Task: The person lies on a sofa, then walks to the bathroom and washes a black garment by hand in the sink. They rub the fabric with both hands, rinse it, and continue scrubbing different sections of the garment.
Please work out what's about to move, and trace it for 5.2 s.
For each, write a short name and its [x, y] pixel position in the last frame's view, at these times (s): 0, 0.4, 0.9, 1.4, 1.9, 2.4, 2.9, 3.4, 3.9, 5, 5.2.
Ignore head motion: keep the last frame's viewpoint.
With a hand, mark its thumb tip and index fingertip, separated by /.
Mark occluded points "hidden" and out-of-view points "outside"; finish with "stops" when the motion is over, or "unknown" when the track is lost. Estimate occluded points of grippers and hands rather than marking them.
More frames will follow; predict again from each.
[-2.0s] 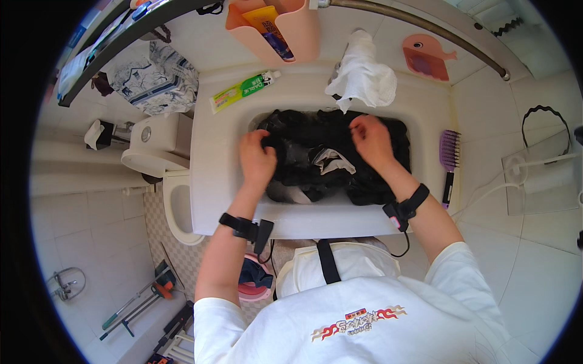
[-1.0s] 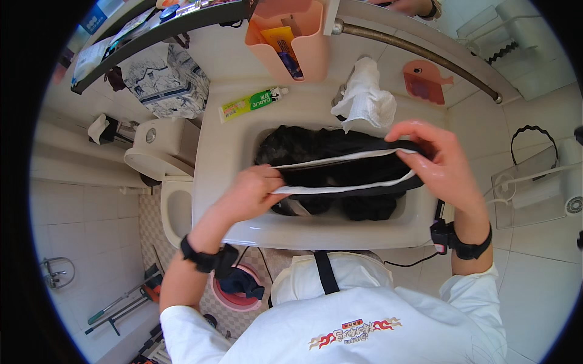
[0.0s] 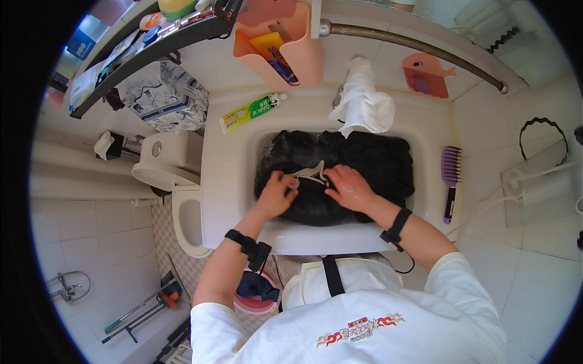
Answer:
black garment with white-lined waistband: [312, 196] [310, 191] [313, 172] [306, 188] [315, 191] [318, 196] [319, 180] [314, 192] [322, 179] [308, 195] [313, 192]
left hand: [294, 192]/[292, 183] [299, 183]/[302, 176] [281, 154]/[284, 148] [330, 169]/[328, 177] [308, 157]/[308, 170] [301, 184]/[309, 173] [354, 169]/[351, 164] [307, 146]/[308, 160] [324, 158]/[336, 151] [302, 194]/[306, 166] [304, 183]/[308, 163]
right hand: [329, 192]/[328, 175] [324, 176]/[322, 168] [355, 137]/[345, 136] [331, 159]/[322, 165] [320, 162]/[315, 171] [334, 184]/[318, 172] [341, 141]/[328, 142] [315, 156]/[312, 172] [307, 184]/[312, 176] [323, 186]/[311, 165] [318, 175]/[311, 160]

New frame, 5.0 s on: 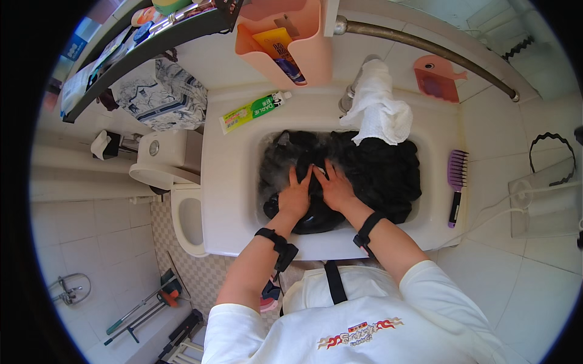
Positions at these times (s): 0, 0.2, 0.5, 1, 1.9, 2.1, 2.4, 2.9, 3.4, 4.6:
black garment with white-lined waistband: [312, 196] [317, 192] [322, 183] [317, 187] [318, 186] [322, 187] [320, 192] [316, 185] [322, 185] [319, 181]
left hand: [306, 195]/[310, 166] [308, 184]/[312, 162] [354, 209]/[363, 183] [351, 189]/[346, 181] [325, 194]/[333, 172] [356, 215]/[358, 197] [312, 160]/[304, 163] [295, 162]/[285, 159] [312, 177]/[310, 156] [299, 157]/[280, 153]
right hand: [327, 187]/[315, 164] [322, 175]/[315, 160] [343, 145]/[327, 149] [341, 155]/[330, 159] [345, 154]/[334, 151] [344, 154]/[325, 157] [332, 158]/[323, 162] [348, 148]/[335, 150] [326, 156]/[324, 149] [347, 153]/[338, 144]

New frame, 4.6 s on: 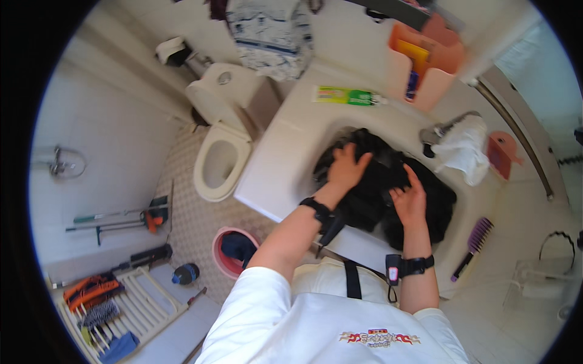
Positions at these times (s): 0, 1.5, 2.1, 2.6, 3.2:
black garment with white-lined waistband: [373, 187] [374, 194] [371, 191] [386, 185] [379, 189]
left hand: [368, 157]/[351, 144] [396, 173]/[388, 169] [367, 180]/[365, 155] [405, 215]/[420, 208] [410, 192]/[407, 190]
right hand: [411, 176]/[405, 164] [400, 171]/[389, 169] [379, 191]/[387, 169] [413, 168]/[400, 162] [410, 182]/[404, 174]

